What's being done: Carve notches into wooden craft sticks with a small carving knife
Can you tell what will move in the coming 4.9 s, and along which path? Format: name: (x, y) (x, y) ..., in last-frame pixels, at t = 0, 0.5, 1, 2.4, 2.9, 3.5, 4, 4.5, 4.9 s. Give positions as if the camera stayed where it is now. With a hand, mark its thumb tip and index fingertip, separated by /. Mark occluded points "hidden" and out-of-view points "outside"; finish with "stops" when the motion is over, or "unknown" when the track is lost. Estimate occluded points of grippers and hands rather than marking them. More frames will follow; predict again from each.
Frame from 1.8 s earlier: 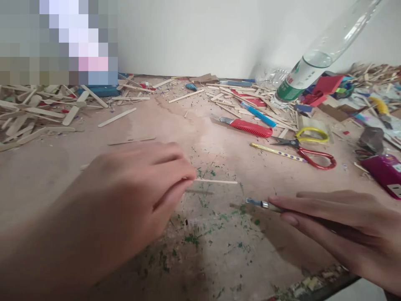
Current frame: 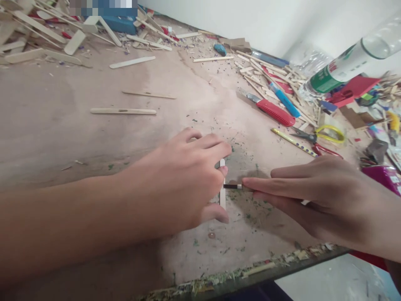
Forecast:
wooden craft stick: (222, 186) (222, 186) (223, 186) (223, 185) (223, 186) (231, 187) stops
small dark-handled carving knife: (263, 191) (264, 196) (264, 194) (264, 195) (264, 193) (273, 196) (272, 196) (271, 196) (274, 210)
left hand: (227, 218)/(212, 180) (227, 213)/(215, 174) (226, 214)/(215, 172) (228, 216)/(215, 172) (227, 215)/(217, 174) (207, 169)/(209, 185) (209, 171)/(210, 185) (209, 172)/(211, 185) (211, 174)/(210, 186)
right hand: (265, 191)/(231, 186) (272, 195)/(243, 199) (271, 192)/(237, 190) (261, 193)/(236, 192) (258, 195)/(232, 186) (270, 197)/(241, 187) (265, 196)/(235, 188) (262, 200)/(238, 186) (271, 208)/(241, 198)

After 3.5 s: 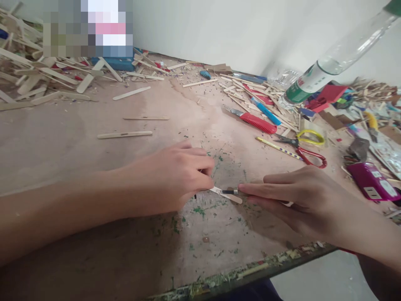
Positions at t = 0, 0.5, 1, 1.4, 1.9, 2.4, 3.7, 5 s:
wooden craft stick: (222, 192) (222, 192) (222, 192) (222, 192) (222, 192) (222, 192) (223, 192) (220, 183)
small dark-handled carving knife: (256, 196) (254, 197) (254, 197) (255, 209) (256, 201) (259, 197) (251, 197) (254, 194)
left hand: (199, 177)/(203, 192) (201, 180)/(203, 192) (201, 180)/(204, 192) (203, 182)/(203, 193) (203, 180)/(201, 192) (205, 180)/(203, 192) (201, 179)/(200, 192) (219, 201)/(224, 173)
right hand: (253, 198)/(229, 191) (247, 197)/(223, 192) (246, 201)/(227, 191) (250, 207)/(229, 202) (244, 203)/(226, 198) (253, 199)/(234, 194) (241, 196)/(225, 189) (243, 193)/(226, 187)

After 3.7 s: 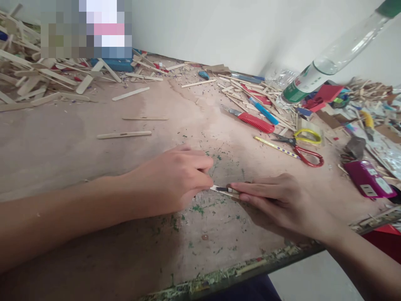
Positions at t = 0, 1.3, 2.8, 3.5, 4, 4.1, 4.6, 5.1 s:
wooden craft stick: (222, 191) (219, 182) stops
small dark-handled carving knife: (249, 195) (253, 192) (255, 188) (254, 192) (253, 192) (258, 188) (254, 189) (251, 190)
left hand: (201, 178)/(200, 191) (218, 200)/(223, 172) (218, 201)/(225, 171) (220, 203)/(225, 172) (220, 204)/(223, 171) (220, 203)/(224, 171) (221, 208)/(224, 169) (221, 208)/(224, 168)
right hand: (240, 195)/(224, 188) (242, 191)/(225, 186) (244, 186)/(229, 182) (243, 193)/(233, 192) (245, 189)/(229, 182) (248, 185)/(233, 180) (245, 189)/(225, 183) (242, 189)/(229, 181)

